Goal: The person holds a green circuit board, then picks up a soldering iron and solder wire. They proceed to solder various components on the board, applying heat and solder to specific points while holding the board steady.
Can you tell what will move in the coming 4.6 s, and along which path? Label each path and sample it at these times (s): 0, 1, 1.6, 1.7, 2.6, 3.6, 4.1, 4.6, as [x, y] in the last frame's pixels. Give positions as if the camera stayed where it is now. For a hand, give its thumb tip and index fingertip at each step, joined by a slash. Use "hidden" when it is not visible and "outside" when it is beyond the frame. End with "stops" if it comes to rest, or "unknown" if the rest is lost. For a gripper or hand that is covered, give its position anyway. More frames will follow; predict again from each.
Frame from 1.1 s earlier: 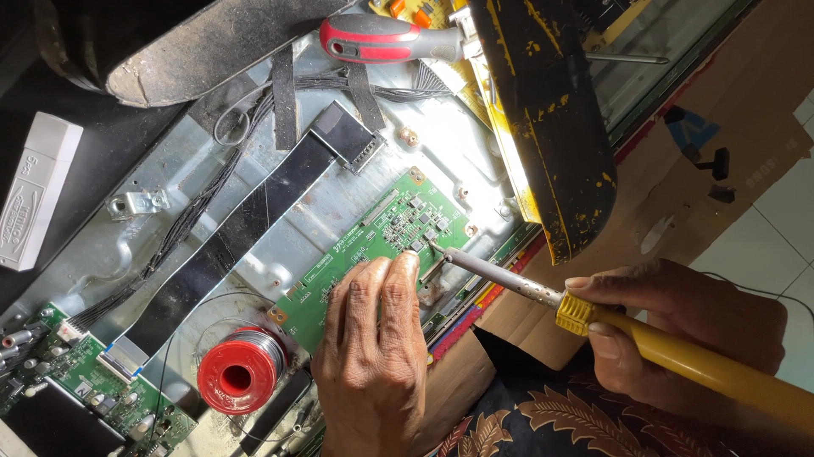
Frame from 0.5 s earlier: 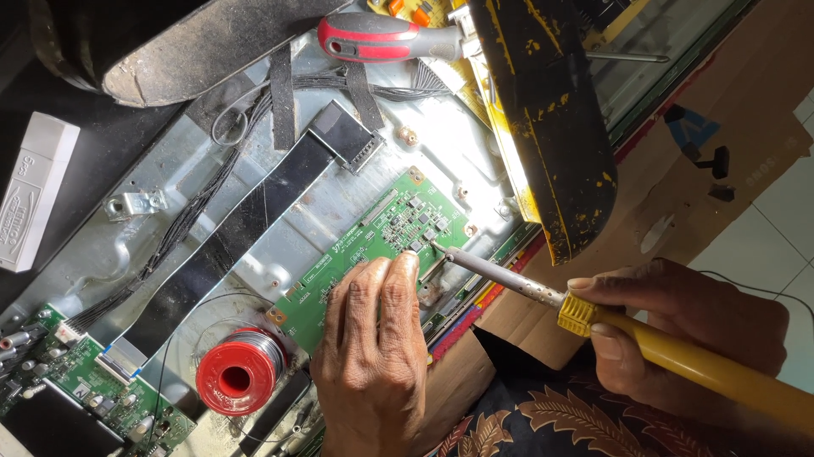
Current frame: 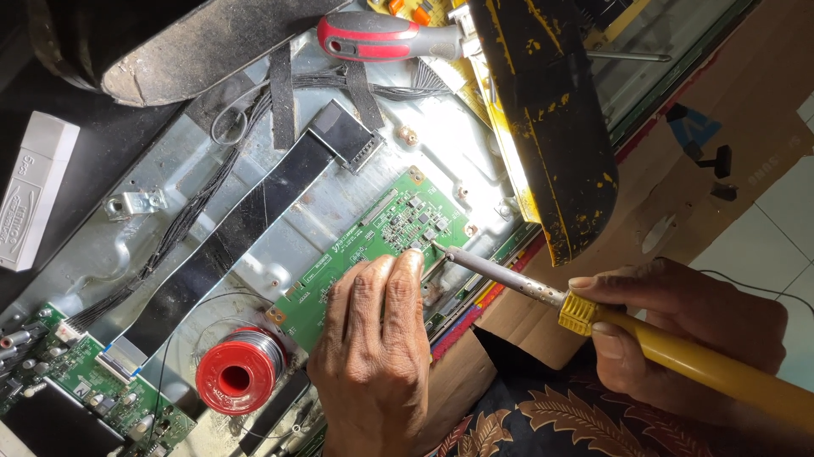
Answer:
yellow-handled soldering iron: [613, 329] [614, 328] [619, 327] [618, 327] [619, 323] [742, 376] outside outside
right hand: [594, 327]/[576, 291] [595, 324]/[581, 288] [603, 327]/[581, 292] [600, 323]/[582, 292] [607, 333]/[585, 289] [746, 362]/[736, 363] outside outside

